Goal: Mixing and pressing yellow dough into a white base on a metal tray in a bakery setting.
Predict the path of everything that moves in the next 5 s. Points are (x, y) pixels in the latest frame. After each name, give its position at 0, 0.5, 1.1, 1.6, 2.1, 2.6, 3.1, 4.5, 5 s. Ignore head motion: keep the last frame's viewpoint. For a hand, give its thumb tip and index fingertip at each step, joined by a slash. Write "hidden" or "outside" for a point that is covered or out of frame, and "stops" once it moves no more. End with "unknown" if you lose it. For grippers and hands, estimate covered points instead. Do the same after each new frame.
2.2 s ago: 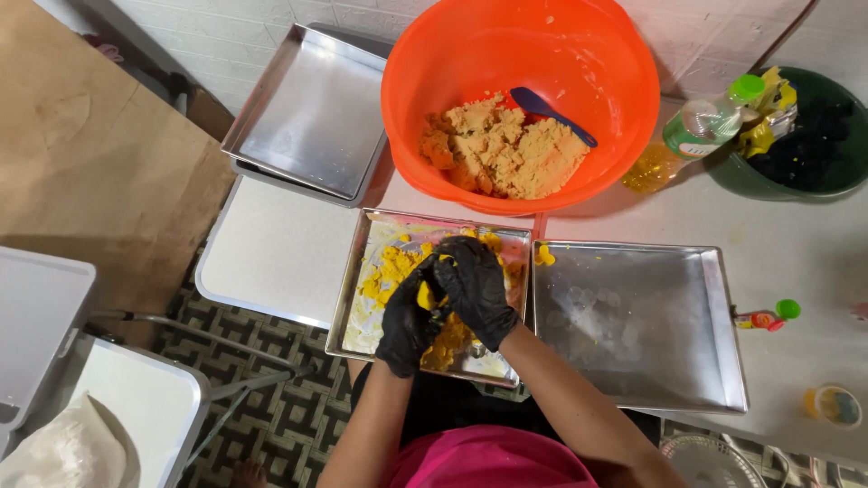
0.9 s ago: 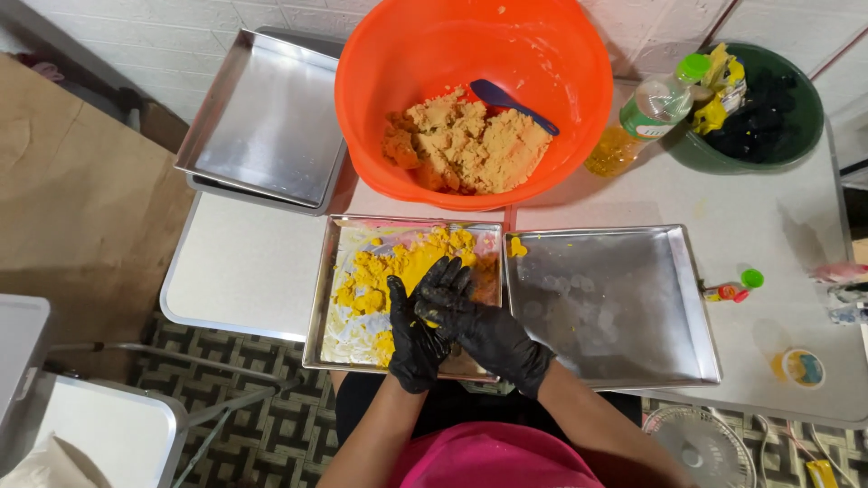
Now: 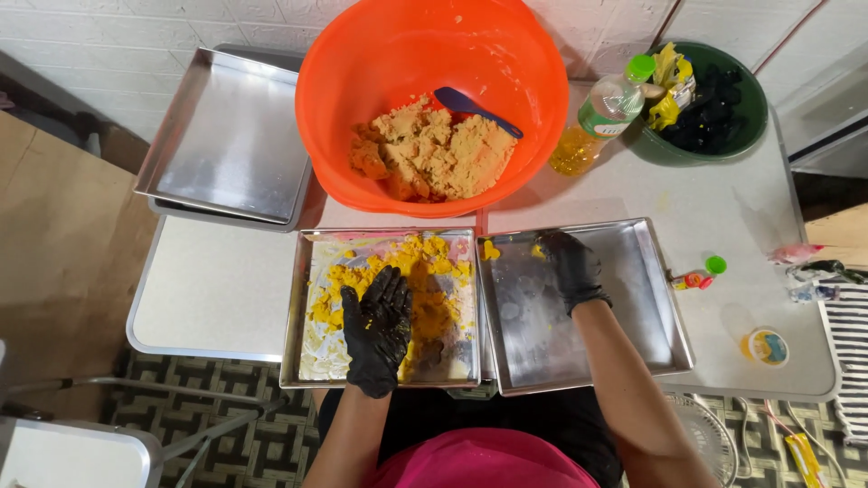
small yellow dough piece: (538, 251) (548, 245) (531, 268) (553, 316) (514, 240) (540, 247) (415, 313) (403, 300) (402, 305)
left hand: (344, 290)/(385, 272) (335, 289)/(373, 273) (354, 294)/(387, 282) (359, 288)/(392, 275) (342, 308)/(375, 290) (365, 299)/(398, 283) (392, 286)/(419, 285) (361, 296)/(392, 269) (360, 297)/(397, 277)
right hand: (543, 245)/(540, 234) (543, 246)/(550, 234) (524, 275)/(526, 265) (554, 314)/(553, 303) (520, 244)/(520, 243) (536, 244)/(543, 241) (446, 307)/(447, 297) (421, 331)/(403, 317) (426, 323)/(389, 305)

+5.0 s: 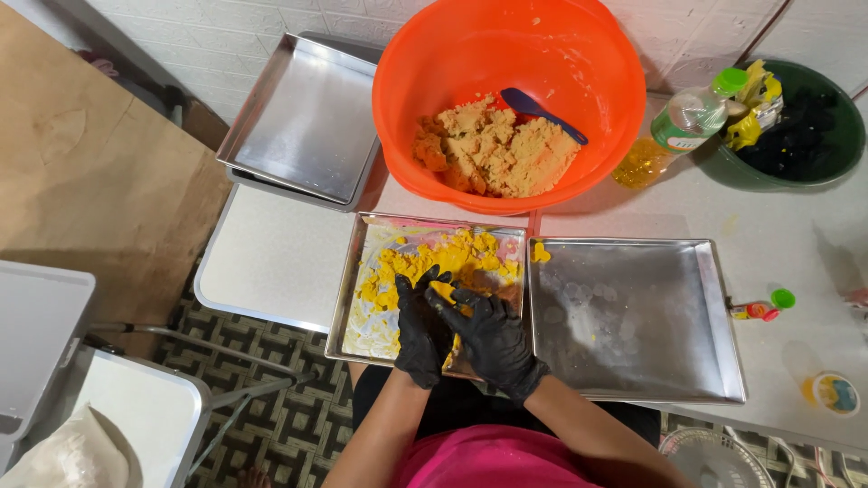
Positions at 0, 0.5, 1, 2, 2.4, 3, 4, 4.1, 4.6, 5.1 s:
small yellow dough piece: (442, 290) (456, 296) (469, 301) (442, 299) (433, 298) (409, 285) (425, 293) (439, 285) (408, 288) (479, 299)
small metal cookie cutter: (470, 344) (470, 344) (470, 344) (470, 344) (470, 344) (470, 344) (470, 344) (470, 344) (509, 321) (554, 294)
left hand: (402, 279)/(439, 264) (438, 274)/(447, 260) (405, 286)/(421, 264) (429, 296)/(439, 273) (413, 281)/(435, 281) (391, 278)/(402, 271) (430, 290)/(422, 290) (438, 288)/(436, 285) (403, 277)/(402, 268) (496, 302)/(493, 289)
right hand: (465, 310)/(433, 288) (460, 287)/(451, 249) (463, 276)/(455, 261) (450, 295)/(455, 267) (468, 297)/(454, 266) (438, 290)/(451, 279) (433, 293)/(435, 272) (433, 297)/(438, 274) (468, 356)/(466, 333) (550, 301)/(559, 290)

